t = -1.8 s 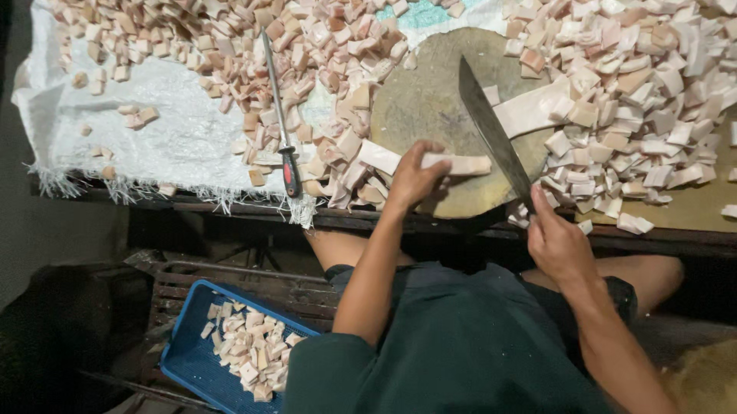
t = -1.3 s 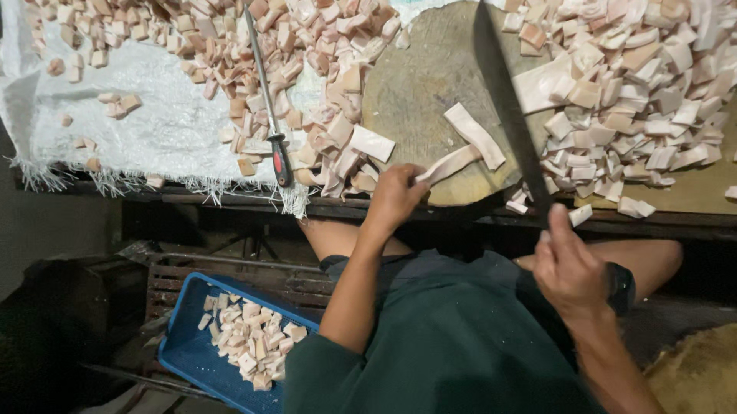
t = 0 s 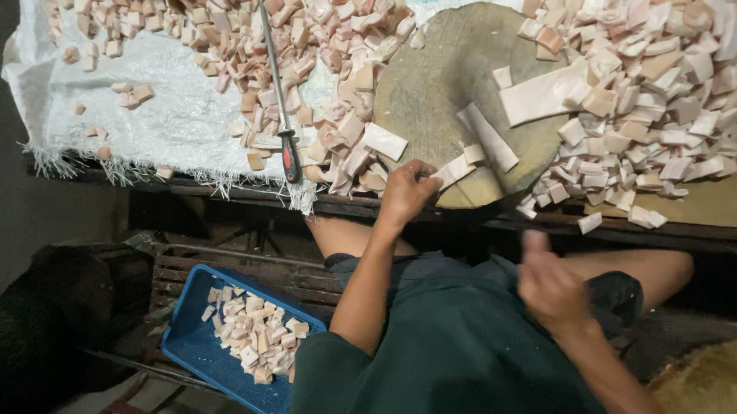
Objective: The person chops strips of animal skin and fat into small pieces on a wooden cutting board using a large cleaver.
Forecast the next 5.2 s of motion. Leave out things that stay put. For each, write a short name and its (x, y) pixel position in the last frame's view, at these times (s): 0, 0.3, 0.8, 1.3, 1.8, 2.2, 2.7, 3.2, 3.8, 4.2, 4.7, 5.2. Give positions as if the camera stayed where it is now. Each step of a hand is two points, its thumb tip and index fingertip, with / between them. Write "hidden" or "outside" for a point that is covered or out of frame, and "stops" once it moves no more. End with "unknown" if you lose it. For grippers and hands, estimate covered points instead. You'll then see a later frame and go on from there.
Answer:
large steel cleaver: (489, 167) (491, 158) (505, 159) (564, 159) (514, 166) (563, 133) (551, 141) (541, 141) (473, 179) (566, 147) (620, 149) (620, 151)
narrow strip of skin: (492, 138) (492, 138) (492, 138) (485, 120) (477, 130) (482, 162) (479, 165) (473, 165) (466, 172) hidden hidden hidden
wide slab of skin: (544, 94) (544, 94) (544, 94) (544, 94) (544, 94) (544, 94) (544, 94) (544, 94) (544, 94) (544, 94) (544, 94) (592, 86)
left hand: (438, 180)/(433, 175) (438, 180)/(428, 173) (433, 145)/(430, 122) (457, 128)/(450, 122) (442, 138)/(449, 127) (446, 192)/(443, 168) (453, 188)/(443, 174) (455, 185)/(445, 169) (449, 190)/(434, 164) (477, 117)/(484, 94) (532, 108)/(526, 76) (532, 109)/(536, 74)
right hand: (532, 257)/(536, 240) (535, 265)/(542, 231) (536, 252)/(545, 215) (574, 256)/(594, 225) (546, 256)/(551, 221) (575, 254)/(584, 249) (569, 264)/(589, 231) (565, 259)/(571, 249) (528, 270)/(522, 236) (572, 248)/(590, 210) (601, 241)/(626, 208) (602, 255)/(628, 222)

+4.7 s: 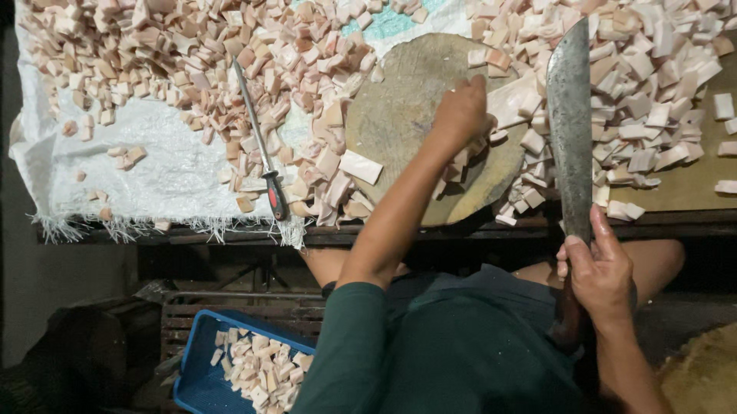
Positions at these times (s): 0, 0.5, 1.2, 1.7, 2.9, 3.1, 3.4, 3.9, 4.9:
large steel cleaver: (572, 149) (572, 151) (505, 132) (464, 161) (489, 139) (485, 153) (476, 162) (473, 182) (464, 182)
wide slab of skin: (515, 101) (511, 104) (433, 145) (442, 169) hidden hidden hidden hidden hidden
pale strip of skin: hidden hidden hidden hidden (458, 193) (432, 188) (436, 193) (430, 197) (428, 195)
left hand: (489, 119)/(478, 90) (486, 120)/(486, 88) (407, 148)/(408, 126) (405, 138)/(396, 117) (438, 173)/(430, 164) (410, 185)/(409, 178) (417, 219)/(409, 197) (415, 217)/(408, 201) (429, 211)/(417, 197)
right hand: (569, 240)/(590, 205) (571, 254)/(593, 219) (543, 211)/(543, 177) (515, 245)/(512, 214) (520, 219)/(523, 187) (520, 234)/(524, 198) (518, 256)/(523, 224) (530, 279)/(525, 243) (521, 278)/(516, 242)

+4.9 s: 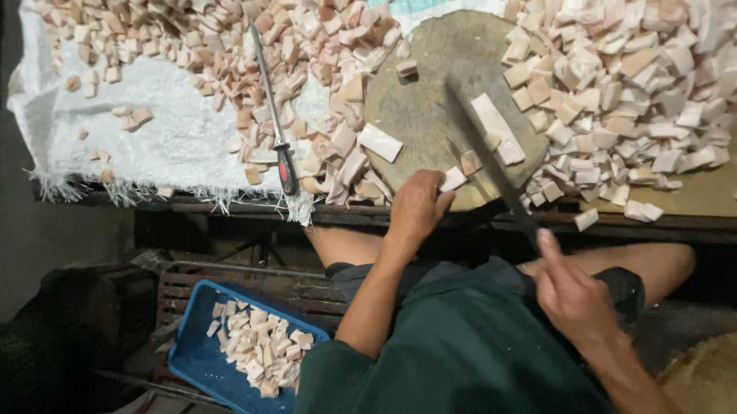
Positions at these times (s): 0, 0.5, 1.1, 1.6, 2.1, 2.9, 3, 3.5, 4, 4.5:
large steel cleaver: (493, 167) (509, 162) (580, 154) (511, 167) (597, 118) (509, 152) (538, 138) (532, 137) (498, 167) (511, 164)
pale strip of skin: (497, 129) (497, 129) (498, 114) (466, 126) (476, 163) (466, 169) (470, 168) (464, 169) hidden hidden
short rectangular piece of skin: (380, 143) (380, 143) (380, 143) (380, 143) (380, 143) (380, 143) (380, 143) (380, 143) (390, 137) (445, 143)
left hand: (453, 195)/(442, 179) (448, 177)/(444, 158) (471, 123)/(473, 115) (440, 145)/(441, 132) (451, 192)/(445, 172) (457, 187)/(449, 173) (460, 186)/(452, 170) (466, 187)/(451, 170) (377, 132)/(377, 110) (433, 174)/(436, 145)
right hand: (542, 269)/(542, 232) (546, 257)/(554, 220) (576, 258)/(596, 225) (543, 253)/(545, 216) (581, 252)/(597, 234) (549, 259)/(554, 225) (563, 259)/(571, 237) (551, 262)/(556, 241) (538, 265)/(545, 232) (551, 248)/(552, 214)

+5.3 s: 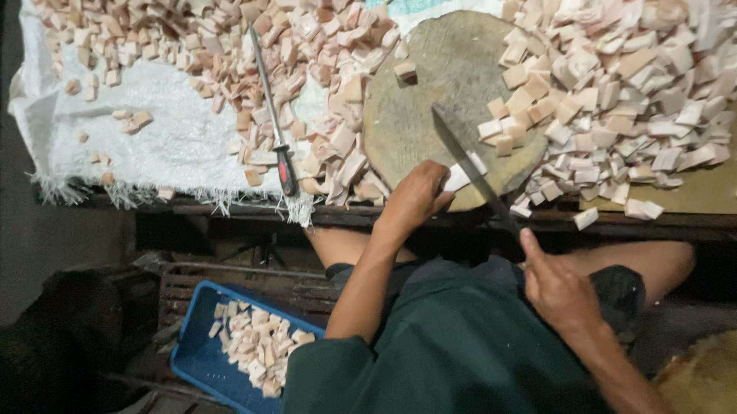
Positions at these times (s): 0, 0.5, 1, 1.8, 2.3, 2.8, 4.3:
large steel cleaver: (477, 178) (471, 184) (470, 155) (461, 76) (380, 45) stops
bunch of curled skin strips: hidden hidden hidden hidden hidden (318, 81) (353, 82)
left hand: (451, 195)/(444, 174) (445, 201)/(435, 183) (382, 176)/(381, 161) (337, 138)/(328, 129) (329, 130)/(329, 124) (310, 139)/(309, 120) (309, 117)/(308, 122)
right hand: (530, 264)/(527, 228) (525, 266)/(521, 230) (537, 234)/(530, 206) (514, 144)/(526, 113) (359, 93)/(355, 77) (329, 60)/(327, 53) (336, 63)/(339, 43)

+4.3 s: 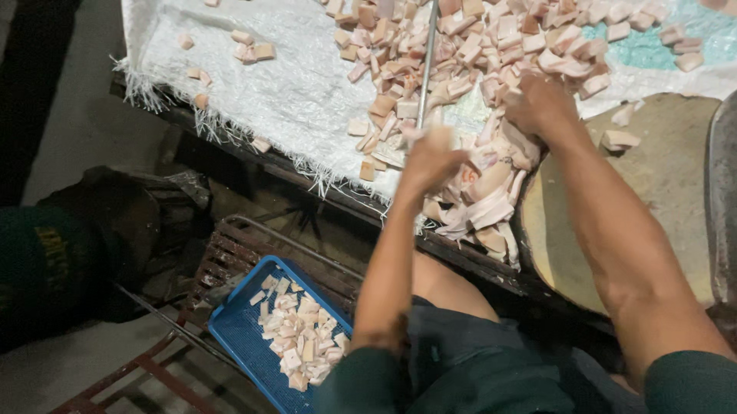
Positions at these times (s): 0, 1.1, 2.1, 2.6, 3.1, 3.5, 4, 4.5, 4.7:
large steel cleaver: (724, 207) (724, 207) (724, 207) (724, 207) (724, 207) outside outside outside outside
bunch of curled skin strips: (518, 136) (585, 49) (577, 213) stops
irregular flap of fatty skin: hidden hidden (532, 115) (558, 128) (585, 205) (660, 266) (677, 292) (660, 282) (664, 283)
left hand: (462, 158)/(452, 158) (477, 60)/(480, 62) (510, 123)/(519, 94) (544, 135)/(531, 116) (577, 196)/(582, 176) (636, 251)/(655, 244) (636, 287)/(669, 287) (627, 279)/(639, 266) (631, 280)/(638, 266)
right hand: (511, 107)/(523, 87) (579, 64)/(602, 22) (555, 135)/(556, 122) (588, 136)/(599, 119) (670, 250)/(678, 228) (681, 329)/(720, 321) outside (670, 400)/(700, 370) outside

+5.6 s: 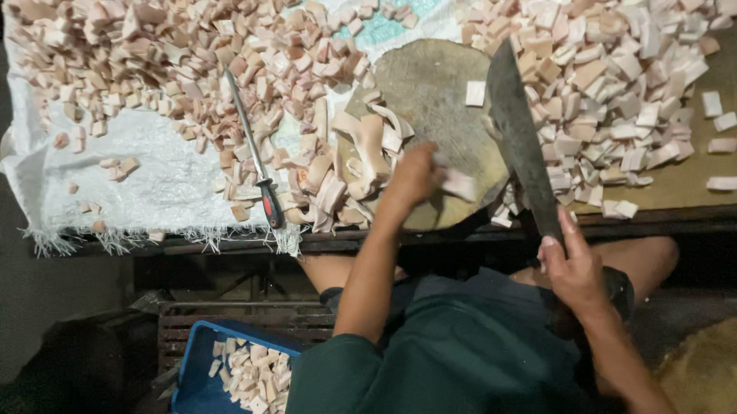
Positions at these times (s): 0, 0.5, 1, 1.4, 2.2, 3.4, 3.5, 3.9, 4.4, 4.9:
large steel cleaver: (526, 155) (565, 143) (511, 150) (547, 138) (500, 164) (494, 181) (477, 208) (540, 132) (523, 152) (513, 155)
irregular flap of fatty skin: (456, 184) (498, 158) (480, 161) (477, 174) (466, 168) (468, 181) (468, 181) hidden hidden hidden
thick white strip of fat: hidden (412, 154) (412, 154) (412, 154) (412, 154) (422, 166) (422, 160) (446, 142) (478, 171) (470, 176)
left hand: (446, 175)/(439, 154) (492, 161)/(499, 148) (467, 166)/(457, 155) (472, 184)/(454, 182) (471, 182)/(450, 183) (430, 172)/(408, 156) (435, 175)/(406, 153) (443, 166)/(440, 131) (456, 184)/(455, 166) (446, 189)/(445, 181)
right hand: (547, 240)/(559, 206) (567, 244)/(569, 229) (543, 241)/(553, 208) (565, 265)/(578, 258) (541, 260)/(540, 225) (555, 287)/(564, 250) (541, 298)/(541, 258) (566, 220)/(573, 188) (553, 243)/(561, 209) (549, 252)/(550, 216)

